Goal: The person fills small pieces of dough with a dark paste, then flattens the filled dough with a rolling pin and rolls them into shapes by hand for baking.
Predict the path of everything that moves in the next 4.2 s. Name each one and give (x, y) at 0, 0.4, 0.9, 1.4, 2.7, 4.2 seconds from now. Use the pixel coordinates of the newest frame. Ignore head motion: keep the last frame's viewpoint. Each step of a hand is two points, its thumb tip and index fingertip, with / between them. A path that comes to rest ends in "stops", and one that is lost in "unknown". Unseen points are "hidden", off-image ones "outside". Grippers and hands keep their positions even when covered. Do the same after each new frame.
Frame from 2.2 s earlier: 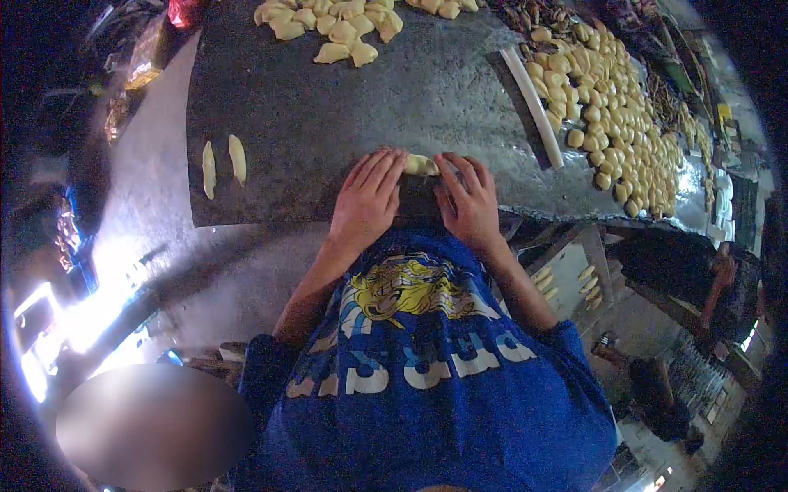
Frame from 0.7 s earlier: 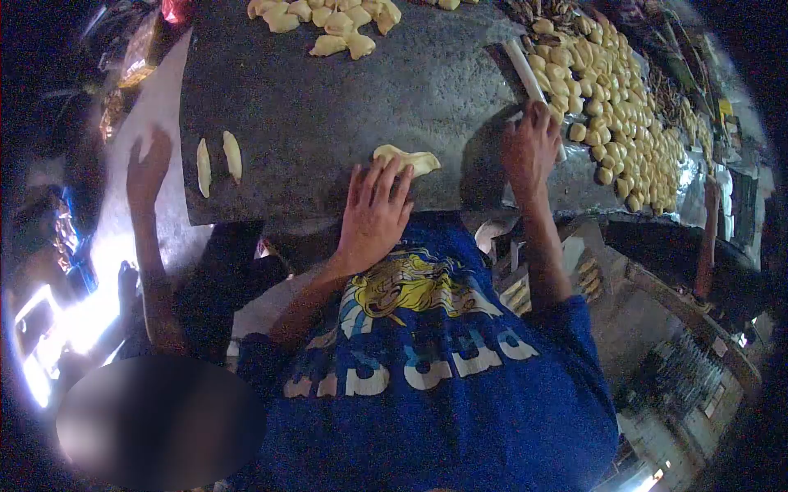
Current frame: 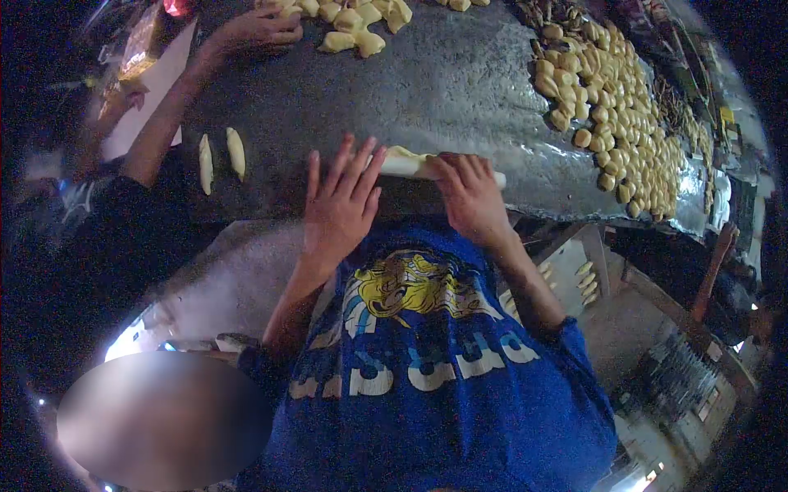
white rolling pin: (425, 170) (419, 156) (420, 117) (418, 132) (405, 152) (407, 162)
left hand: (376, 190)/(378, 149) (393, 157)/(381, 112) (404, 77)/(389, 35) (391, 104)/(375, 62) (366, 182)/(368, 157) (372, 202)/(380, 179)
right hand: (448, 181)/(440, 156) (437, 159)/(441, 123) (443, 79)/(461, 45) (466, 155)/(463, 123) (469, 193)/(456, 168) (465, 197)/(455, 175)

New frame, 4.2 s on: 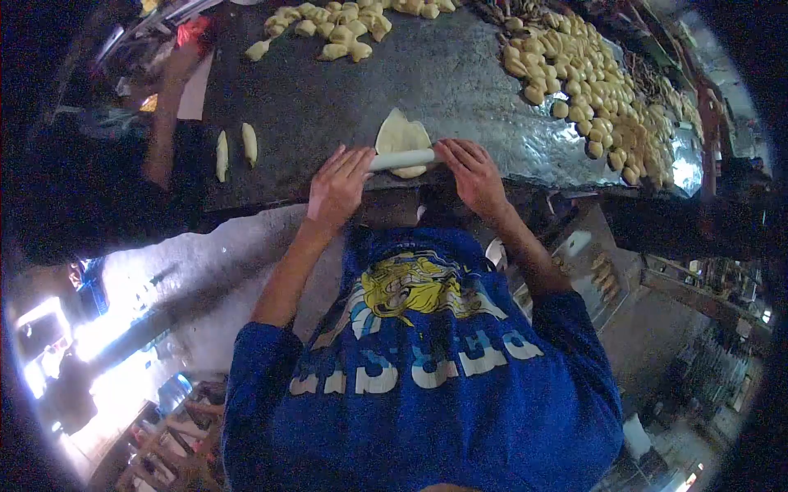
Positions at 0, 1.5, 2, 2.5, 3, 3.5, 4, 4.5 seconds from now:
filled dough piece: (403, 143) (399, 118) (393, 101) (274, 143) (279, 139) stops
white rolling pin: (404, 159) (431, 94) stops
filled dough piece: hidden hidden hidden hidden hidden (367, 57) (400, 56) (383, 124)
left hand: (367, 176)/(372, 152) (355, 73)/(341, 54) (330, 106)/(318, 87) (240, 226)/(222, 210) (233, 237)/(216, 223) (287, 172)/(274, 152) (351, 133)/(348, 118) (365, 125)/(358, 99)
right hand: (454, 167)/(439, 143) (441, 94)/(453, 74) (410, 99)/(402, 78) (286, 131)/(288, 115) (358, 45)/(356, 23) (384, 36)/(384, 13) (403, 58)/(410, 58) (393, 121)/(391, 120)

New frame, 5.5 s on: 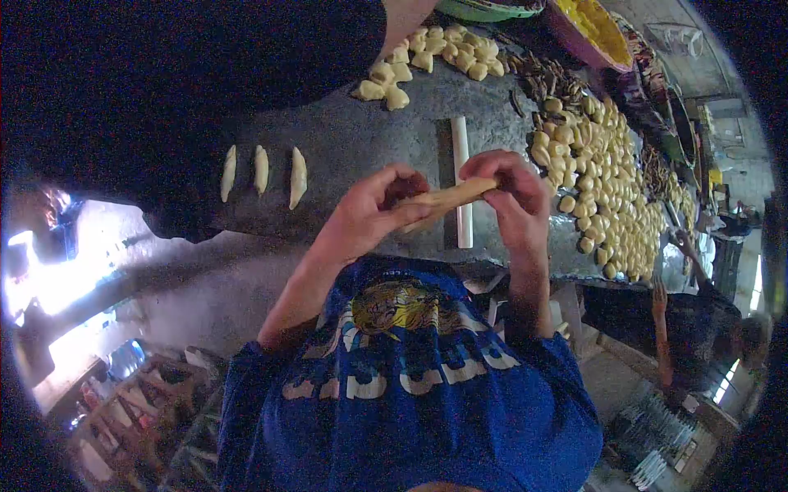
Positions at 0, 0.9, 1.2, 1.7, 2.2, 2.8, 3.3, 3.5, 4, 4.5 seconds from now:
filled dough piece: (448, 199) (406, 187) (356, 186) (359, 194) (394, 132) (446, 52) (416, 107) (404, 130) (376, 187) (368, 254)
small dough scrap: hidden (469, 182) (492, 87) (453, 83) stops
left hand: (422, 216)/(423, 186) (391, 206)/(393, 188) (345, 196)/(349, 177) (348, 196)/(351, 176) (384, 231)/(383, 198) (420, 163)/(399, 116) (374, 233)/(382, 210) (366, 233)/(374, 214) (336, 193)/(371, 176) (360, 248)/(369, 227)
right hand: (480, 196)/(477, 169) (459, 162)/(449, 159) (490, 78)/(478, 66) (382, 207)/(361, 176) (368, 230)/(365, 212) (510, 47)/(482, 32) outside outside (378, 140)/(363, 155) (393, 236)/(386, 227)

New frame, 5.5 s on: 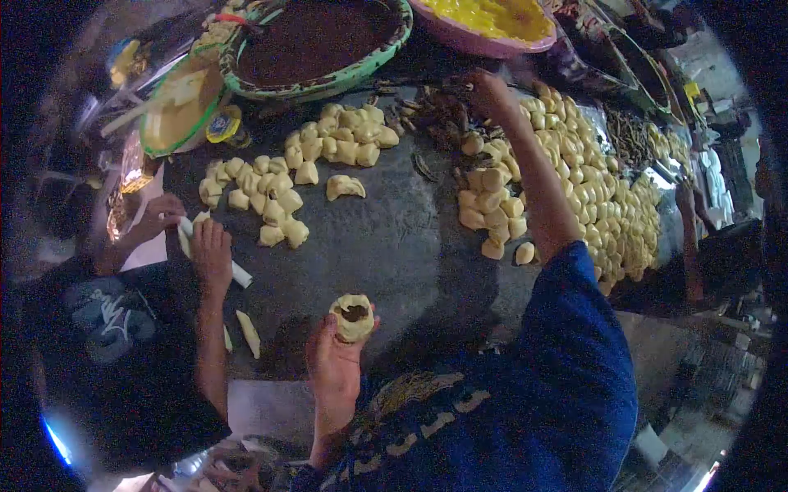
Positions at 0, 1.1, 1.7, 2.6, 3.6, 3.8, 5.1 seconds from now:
white rolling pin: (213, 252) (213, 252) (213, 252) (213, 252) (213, 252) (213, 252) (250, 255)
filled dough piece: (352, 317) (290, 361) (284, 400) (340, 376) (371, 370) (371, 357) hidden
left hand: (329, 315)/(346, 301) (274, 369)/(288, 352) (278, 408)/(287, 395) (351, 380)/(341, 369) (352, 375)/(352, 357) (347, 364)/(350, 354) (353, 361)/(330, 343)
right hand: (469, 85)/(463, 79) (321, 385)/(296, 385) (299, 411)/(292, 402) (360, 390)/(360, 382) (399, 370)/(397, 359) (397, 354)/(398, 344) (257, 288)/(267, 269)

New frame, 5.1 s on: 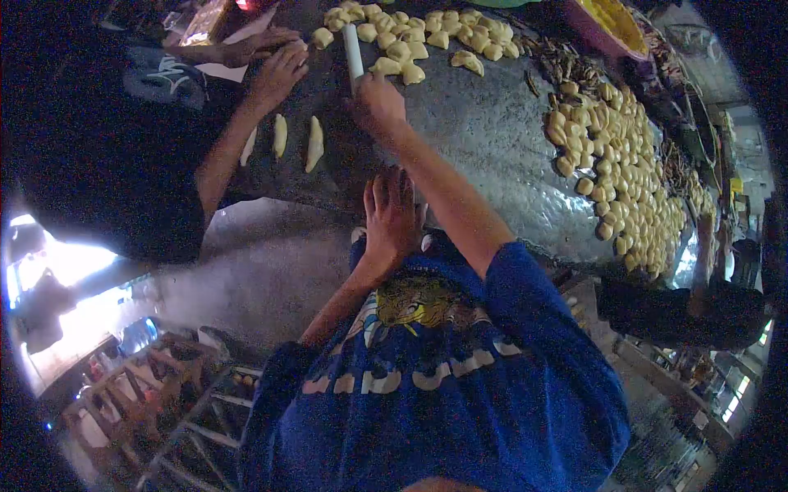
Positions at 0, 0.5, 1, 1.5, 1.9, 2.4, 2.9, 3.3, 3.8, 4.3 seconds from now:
white rolling pin: (357, 74) (441, 169) (445, 170) (448, 143) (450, 154) (439, 190) (436, 190) (441, 195) (527, 106) (527, 106)
left hand: (416, 207)/(405, 174) (409, 189)/(421, 154) (423, 169)/(418, 131) (441, 102)/(437, 64) (430, 120)/(421, 81) (406, 198)/(410, 171) (407, 196)/(409, 170) (409, 210)/(420, 180) (419, 209)/(422, 191) (413, 142)/(402, 118)
right hand: (354, 98)/(370, 90) (482, 195)/(474, 173) (466, 177)/(479, 145) (475, 109)/(493, 83) (486, 176)/(480, 151) (482, 223)/(482, 192) (478, 218)/(476, 189) (491, 222)/(485, 197) (479, 215)/(479, 196) (485, 164)/(495, 151)

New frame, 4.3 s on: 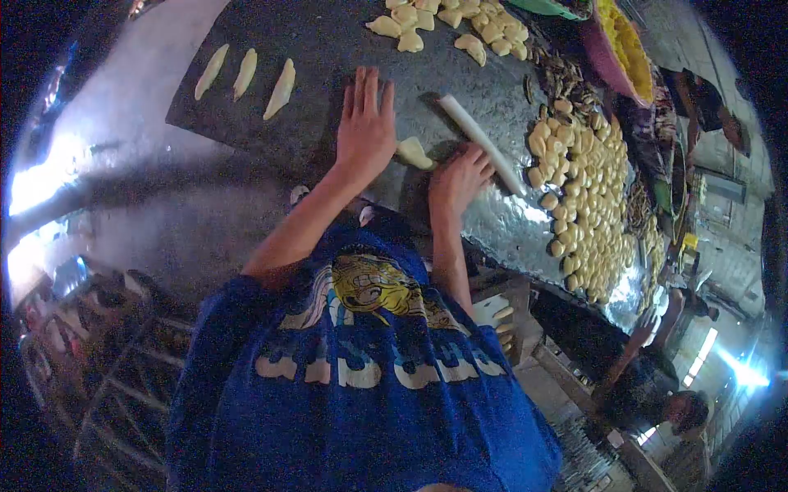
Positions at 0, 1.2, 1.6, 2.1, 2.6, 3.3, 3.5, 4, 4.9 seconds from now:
filled dough piece: (412, 154) (321, 100) stops
pale dough lump: outside outside outside outside (220, 99) (227, 179) (306, 75) (301, 106) (296, 144)
left hand: (391, 112)/(387, 84) (158, 141)/(139, 124) (170, 141)/(159, 120) (231, 150)/(222, 125) (204, 135)/(200, 119) (247, 185)/(253, 130) (314, 100)/(308, 39) (291, 86)/(296, 66) (287, 160)/(298, 146)
right hand: (459, 154)/(473, 144) (348, 90)/(366, 81) (409, 52)/(431, 39) outside (234, 80)/(239, 62) (265, 176)/(241, 158) (422, 34)/(333, 16) outside (302, 125)/(301, 130)

